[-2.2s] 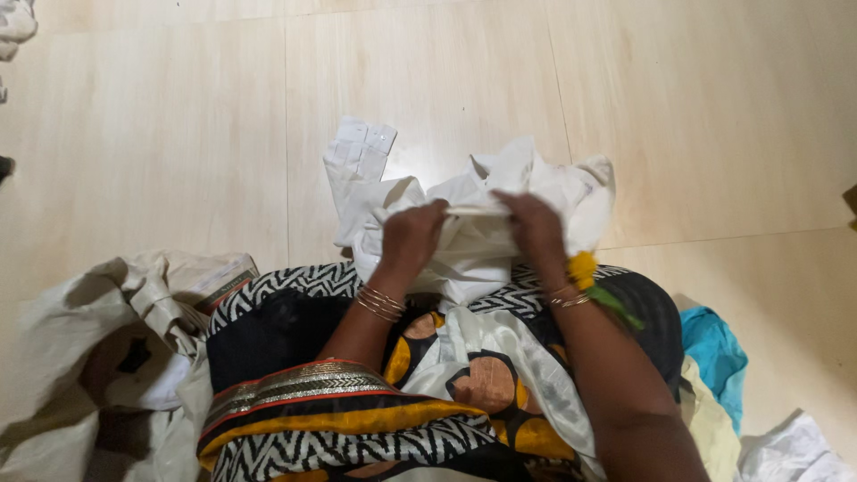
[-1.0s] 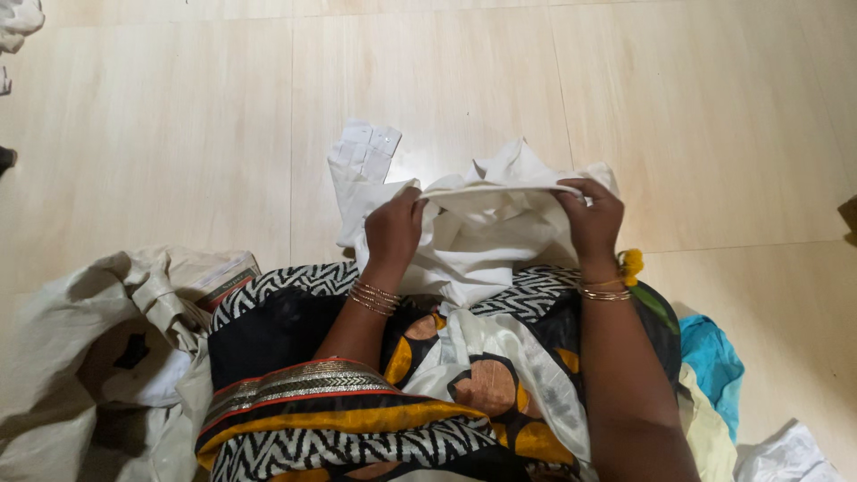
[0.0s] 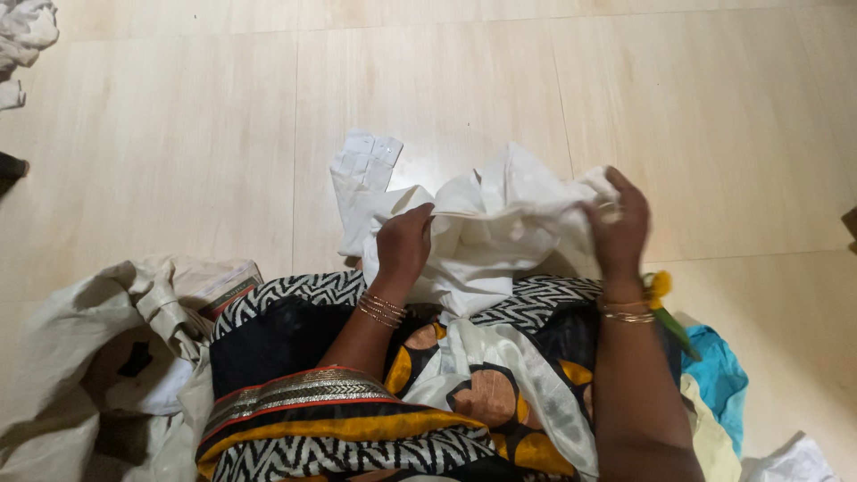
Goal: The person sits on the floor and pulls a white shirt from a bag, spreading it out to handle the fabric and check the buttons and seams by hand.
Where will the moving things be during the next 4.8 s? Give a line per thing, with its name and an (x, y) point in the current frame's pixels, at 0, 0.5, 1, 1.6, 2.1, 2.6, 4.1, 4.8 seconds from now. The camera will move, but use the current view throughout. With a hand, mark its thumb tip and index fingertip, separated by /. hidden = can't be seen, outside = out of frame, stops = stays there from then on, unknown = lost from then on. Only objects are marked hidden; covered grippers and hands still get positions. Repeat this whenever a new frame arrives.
white shirt: (482, 225) (471, 217) (474, 222) (470, 219) (469, 230) (463, 226) (476, 225) (467, 223)
left hand: (432, 219)/(433, 206) (455, 233)/(459, 219) (420, 214)/(419, 210) (453, 239)/(455, 209) (422, 223)/(416, 186) (363, 207)/(365, 168) (380, 213)/(369, 212) (376, 196)/(370, 190)
right hand: (578, 201)/(609, 171) (469, 265)/(484, 213) (559, 202)/(549, 190) (499, 236)/(491, 222) (525, 217)/(531, 196) (556, 192)/(562, 180) (654, 179)/(650, 182) (556, 200)/(560, 203)

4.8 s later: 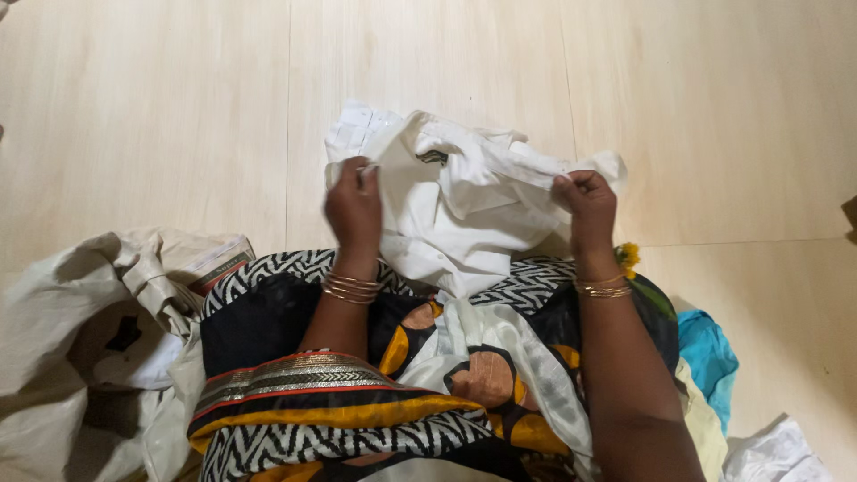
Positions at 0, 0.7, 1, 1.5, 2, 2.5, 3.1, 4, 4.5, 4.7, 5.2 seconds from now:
white shirt: (469, 201) (463, 186) stops
left hand: (374, 169)/(368, 163) (456, 206)/(460, 193) (459, 211)/(459, 200) (456, 212)/(458, 212) (441, 206)/(441, 203) (446, 205)/(446, 209) (446, 209)/(449, 212) (452, 211)/(455, 215) stops
right hand: (561, 179)/(565, 182) (479, 217)/(479, 212) (473, 222)/(477, 216) (462, 226)/(462, 227) (467, 219)/(462, 232) (469, 215)/(479, 226) (462, 221)/(468, 224) (462, 218)/(473, 222) (465, 219)/(463, 215) stops

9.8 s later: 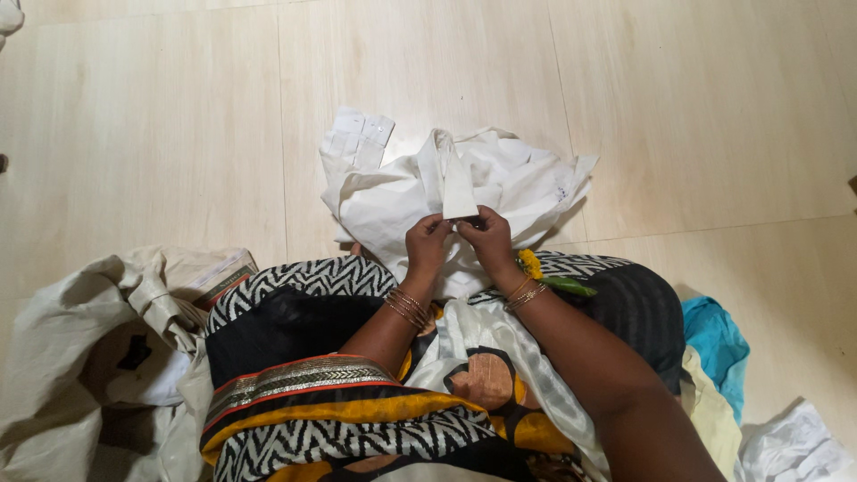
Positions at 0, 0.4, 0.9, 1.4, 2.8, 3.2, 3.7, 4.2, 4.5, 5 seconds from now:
right hand: (460, 224)/(458, 214) (459, 223)/(461, 218) (455, 223)/(455, 214) (456, 223)/(456, 214) (459, 223)/(458, 217) (444, 234)/(450, 216) (468, 216)/(463, 215) (462, 226)/(461, 227) (470, 220)/(470, 223) (451, 228)/(455, 227)

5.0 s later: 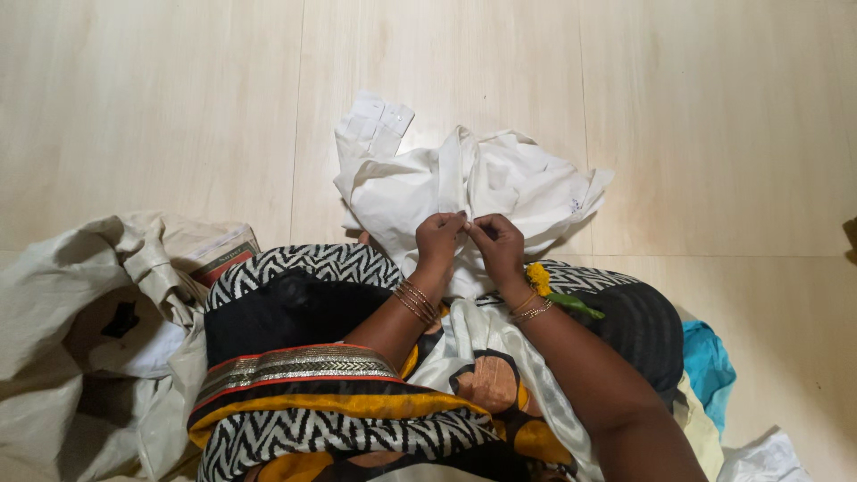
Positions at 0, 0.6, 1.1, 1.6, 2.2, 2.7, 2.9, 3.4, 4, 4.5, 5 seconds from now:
right hand: (467, 227)/(471, 227) (484, 218)/(485, 220) (472, 226)/(476, 222) (472, 225)/(469, 222) (469, 224)/(465, 221) stops

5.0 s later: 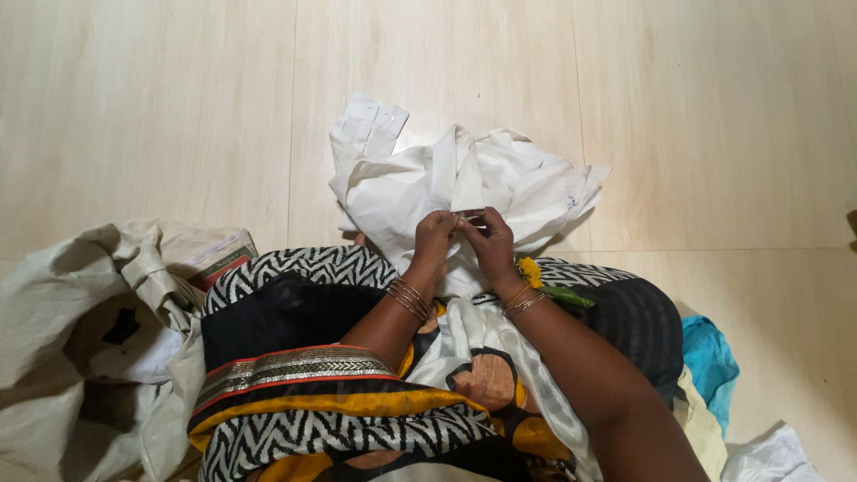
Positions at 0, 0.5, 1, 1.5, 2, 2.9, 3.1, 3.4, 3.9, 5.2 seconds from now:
left hand: (454, 216)/(458, 218) (456, 205)/(456, 203) (456, 201)/(454, 193) (468, 220)/(458, 222) (470, 216)/(466, 218) stops
right hand: (459, 224)/(460, 216) (473, 222)/(471, 209) (498, 197)/(499, 190) (480, 207)/(480, 190) (476, 216)/(475, 206) (498, 203)/(502, 212) (487, 212)/(489, 211) (484, 213)/(486, 207) (477, 216)/(479, 211) (482, 214)/(478, 210)

